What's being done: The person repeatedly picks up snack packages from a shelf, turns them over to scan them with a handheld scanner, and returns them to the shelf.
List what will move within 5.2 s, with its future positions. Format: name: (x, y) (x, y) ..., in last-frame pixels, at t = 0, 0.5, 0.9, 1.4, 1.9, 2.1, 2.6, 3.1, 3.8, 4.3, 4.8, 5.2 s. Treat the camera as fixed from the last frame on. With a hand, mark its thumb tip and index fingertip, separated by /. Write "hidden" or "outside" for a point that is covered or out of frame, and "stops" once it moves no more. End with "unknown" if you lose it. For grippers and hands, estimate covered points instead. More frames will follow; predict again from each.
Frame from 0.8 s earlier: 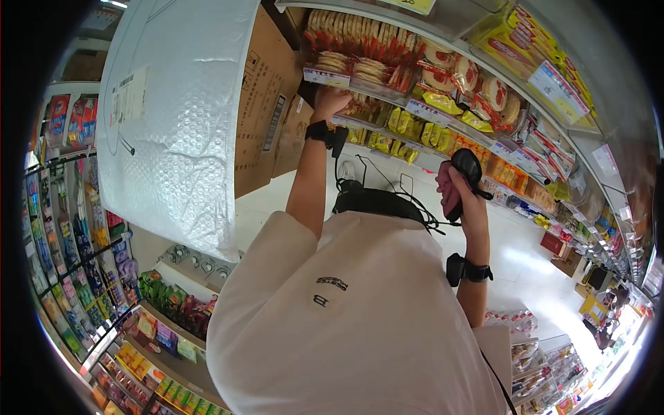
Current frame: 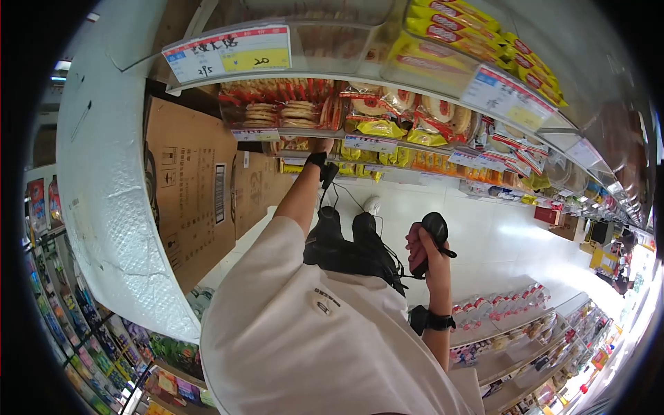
round rice cracker packet: hidden (344, 170) (366, 191) (389, 212) (409, 197) (419, 190) (401, 187) (408, 177) (378, 196) (341, 243) (344, 229) (362, 212)
black and pink cloth: (426, 243) (414, 206) (408, 192) (422, 212) (400, 201) (385, 217) (434, 202) (419, 218) (418, 201) (401, 218) (400, 242) (423, 229)
left hand: (336, 128)/(329, 124) (329, 169)/(329, 171) (344, 199)/(349, 184) (392, 176)/(413, 173) (364, 149)/(401, 158) (392, 158)/(424, 162) (391, 146)/(397, 158) (403, 161)/(426, 140) (396, 195)/(404, 173) (343, 233)/(357, 205) (339, 244)/(348, 196) (343, 221)/(360, 187)
right hand: (423, 231)/(415, 232) (411, 195)/(400, 197) (398, 186)/(392, 183) (410, 215)/(425, 184) (403, 208)/(412, 173) (384, 236)/(387, 205) (426, 195)/(417, 186) (407, 222)/(418, 183) (406, 194)/(397, 191) (382, 208)/(381, 203) (385, 231)/(378, 226) (408, 219)/(402, 206)

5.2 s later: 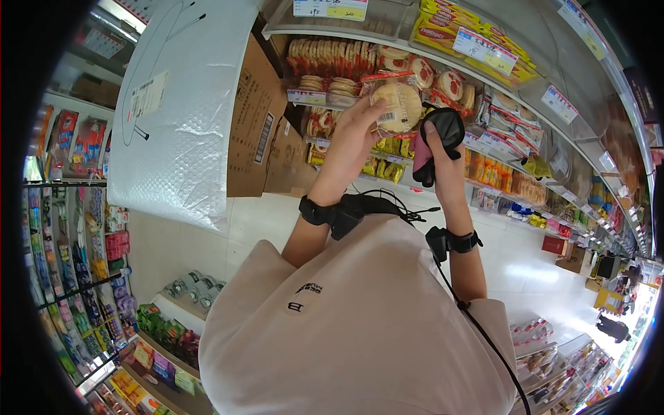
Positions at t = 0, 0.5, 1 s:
round rice cracker packet: (395, 106) (417, 110) (373, 33)
black and pink cloth: (438, 143) (451, 149) (453, 154)
left hand: (383, 103)/(394, 94) (395, 100)/(413, 98) (391, 60)/(368, 39)
right hand: (427, 129)/(422, 128) (445, 134)/(439, 130) (448, 138)/(440, 139)

